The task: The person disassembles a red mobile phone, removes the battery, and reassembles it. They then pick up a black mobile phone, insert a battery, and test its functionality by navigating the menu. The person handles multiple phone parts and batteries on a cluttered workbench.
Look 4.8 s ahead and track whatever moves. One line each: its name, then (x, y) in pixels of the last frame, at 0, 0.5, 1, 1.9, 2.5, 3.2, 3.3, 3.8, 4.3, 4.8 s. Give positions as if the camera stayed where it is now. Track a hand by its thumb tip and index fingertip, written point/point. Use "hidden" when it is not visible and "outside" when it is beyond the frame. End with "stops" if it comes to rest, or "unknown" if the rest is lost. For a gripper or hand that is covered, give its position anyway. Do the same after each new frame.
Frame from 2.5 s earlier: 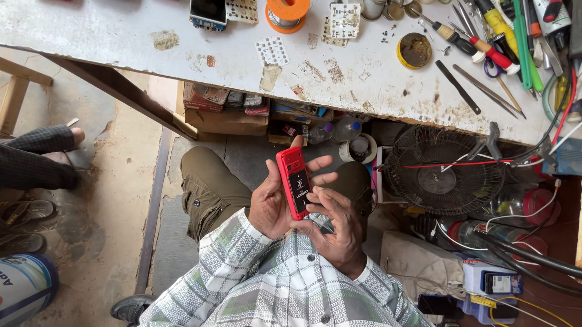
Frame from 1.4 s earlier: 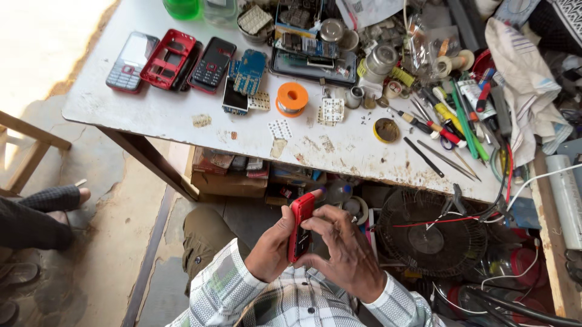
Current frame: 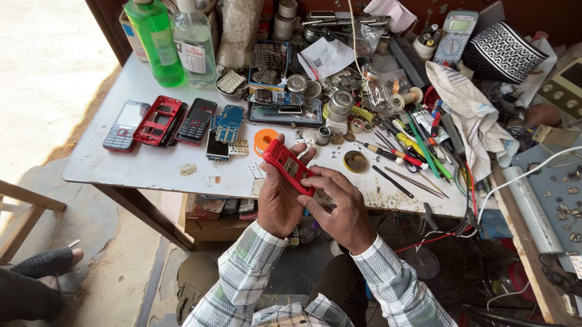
red phone housing (original shell): (289, 168) (297, 153) (307, 149) (314, 152) (311, 147) (319, 141) (320, 141) (319, 156) (319, 164) (317, 162)
black phone front cover with keypad: hidden (290, 151) (299, 151) (306, 157) (308, 153) (310, 147) (311, 147) (311, 156) (313, 163) (312, 162)
left hand: (261, 166)/(280, 136) (305, 159)/(275, 120) (310, 181)/(284, 118) (315, 181)/(302, 123) (310, 160)/(288, 123) (315, 169)/(312, 119) (319, 169)/(314, 119) (322, 177)/(320, 133) (316, 181)/(324, 142) (314, 179)/(322, 141)
right hand: (304, 202)/(307, 181) (315, 176)/(319, 143) (312, 169)/(317, 113) (321, 164)/(321, 131) (317, 168)/(333, 159) (333, 156)/(330, 125) (333, 158)/(328, 128) (335, 169)/(336, 129) (332, 173)/(328, 154) (331, 164)/(327, 153)

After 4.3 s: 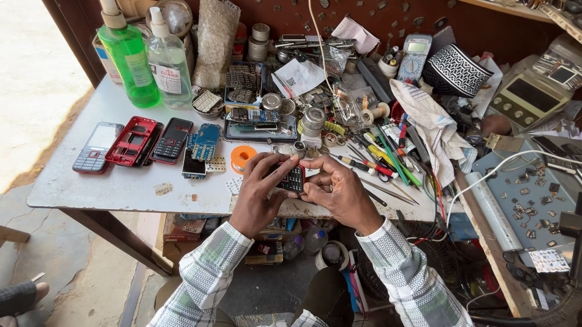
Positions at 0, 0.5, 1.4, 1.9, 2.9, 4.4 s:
red phone housing (original shell): (293, 178) (291, 176) (291, 174) (292, 172) (280, 171) (286, 171)
black phone front cover with keypad: (287, 178) (286, 176) (286, 174) (288, 171) (274, 176) (284, 183)
left hand: (291, 195)/(296, 156) (290, 194)/(294, 155) (285, 191)/(295, 154) (291, 190)/(288, 147) (296, 206)/(265, 141) (292, 204)/(273, 150)
right hand: (306, 187)/(302, 168) (305, 177)/(301, 167) (307, 178)/(302, 163) (315, 178)/(314, 177) (293, 193)/(283, 141) (293, 167)/(291, 159)

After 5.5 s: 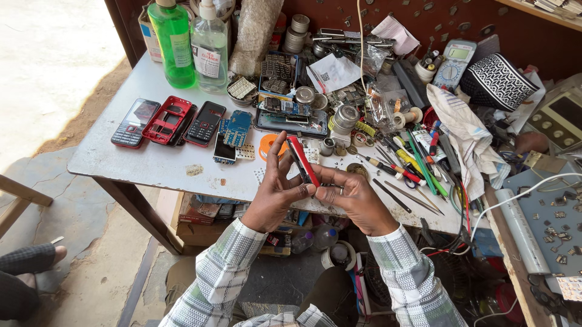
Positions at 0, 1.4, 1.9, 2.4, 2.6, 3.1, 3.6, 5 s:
red phone housing (original shell): (304, 161) (338, 175) (325, 187) (317, 194) (317, 194) (318, 195) (318, 197) (325, 191)
black phone front cover with keypad: (297, 163) (283, 196) (269, 192) (267, 191) (268, 191) (265, 190) (264, 192) (275, 187)
phone circuit board with screen and white keypad contacts: hidden (338, 175) (325, 187) (317, 194) (318, 193) (318, 195) (318, 197) (325, 191)
left hand: (310, 189)/(283, 133) (279, 209)/(257, 173) (273, 211)/(253, 175) (271, 209)/(253, 175) (273, 211)/(252, 172) (270, 212)/(250, 173) (268, 215)/(257, 185) (170, 145)/(161, 129)
right hand: (320, 190)/(313, 165) (366, 188)/(349, 178) (356, 197)/(338, 190) (348, 199)/(331, 194) (348, 197)/(331, 193) (350, 201)/(331, 193) (350, 204)/(330, 196) (353, 201)/(337, 195)

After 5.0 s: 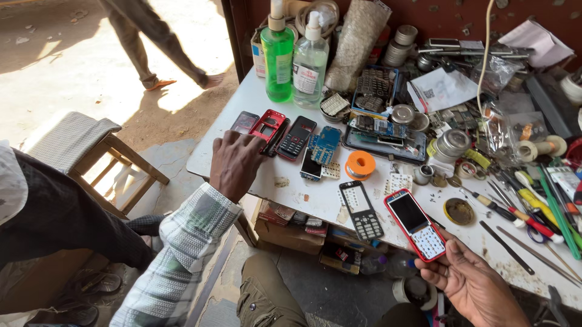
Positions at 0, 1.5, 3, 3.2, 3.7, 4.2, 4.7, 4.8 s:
red phone housing (original shell): (416, 225) (420, 224) (414, 245) (420, 249) (427, 253) (424, 248) (415, 252) (407, 256)
black phone front cover with keypad: (361, 210) (361, 210) (361, 210) (361, 210) (361, 231) (360, 222) (361, 212) (361, 212)
phone circuit board with screen and white keypad contacts: (416, 225) (417, 222) (418, 248) (425, 252) (430, 257) (426, 251) (417, 254) (409, 257)
left hand: (265, 158)/(260, 143) (256, 155)/(257, 139) (351, 258)/(343, 242) (353, 243)/(333, 230) (363, 255)/(333, 228) (359, 247)/(330, 222) (362, 266)/(367, 257) (356, 269)/(368, 250)
right hand: (452, 245)/(430, 232) (454, 242)/(434, 231) (461, 280)/(430, 251) (457, 286)/(428, 258) (463, 291)/(429, 267) (453, 288)/(424, 261) (446, 291)/(426, 257) (432, 295)/(420, 259)

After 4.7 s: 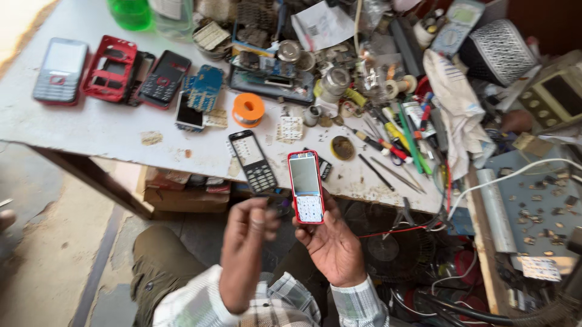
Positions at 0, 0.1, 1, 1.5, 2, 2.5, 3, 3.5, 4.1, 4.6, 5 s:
red phone housing (original shell): (306, 187) (300, 192) (251, 186) (287, 140) (210, 82) (197, 72) stops
phone circuit board with screen and white keypad contacts: (306, 187) (299, 192) (246, 190) (206, 194) (169, 199) (182, 173) (311, 176) (325, 190) (338, 186) (339, 210) (296, 209)
red phone housing with black camera panel: (111, 68) (111, 68) (111, 68) (111, 68) (111, 68) (111, 68) (111, 68) (106, 32) (229, 154) (265, 199) (278, 201)
left hand: (257, 210)/(262, 200) (249, 213)/(262, 193) (204, 195)/(232, 162) (152, 198)/(190, 164) (111, 203)/(149, 168) (128, 171)/(170, 139) (121, 63)/outside (109, 56)/outside (201, 157)/(234, 130) (258, 195)/(262, 165) (253, 193)/(267, 161)
right hand: (331, 214)/(314, 189) (320, 221)/(310, 192) (266, 224)/(267, 204) (318, 161)/(299, 157) (196, 103)/(207, 92) (196, 205)/(199, 147) (313, 195)/(318, 164) (336, 203)/(335, 180) (352, 197)/(342, 179) (327, 225)/(342, 194) (285, 224)/(308, 194)

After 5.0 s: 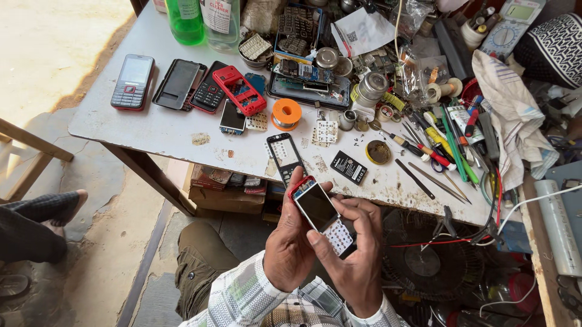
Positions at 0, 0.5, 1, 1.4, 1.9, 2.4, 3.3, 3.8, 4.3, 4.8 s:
black phone front cover with keypad: (286, 159) (286, 159) (286, 159) (286, 159) (286, 159) (286, 159) (286, 159) (286, 159) (288, 197) (292, 220)
phone circuit board with screen and white keypad contacts: (324, 218) (302, 210) (294, 199) (299, 203) (304, 204) (305, 199) (311, 211) (351, 223) (348, 217) (316, 221)
red phone housing with black camera panel: (307, 209) (293, 207) (290, 202) (296, 207) (301, 207) (304, 201) (311, 213) (348, 224) (347, 217) (315, 221)
left hand: (284, 201)/(298, 171) (267, 202)/(282, 171) (261, 187)/(270, 155) (268, 196)/(273, 160) (276, 200)/(276, 161) (274, 196)/(277, 154) (277, 199)/(301, 170) (285, 184)/(251, 175) (297, 219)/(275, 179) (274, 218)/(285, 197)
right hand: (313, 232)/(337, 204) (293, 235)/(317, 201) (315, 235)/(325, 218) (323, 232)/(325, 231) (321, 236)/(331, 228) (323, 232)/(337, 221) (321, 227)/(325, 221) (356, 244)/(350, 222) (371, 243)/(356, 216) (337, 245)/(329, 219)

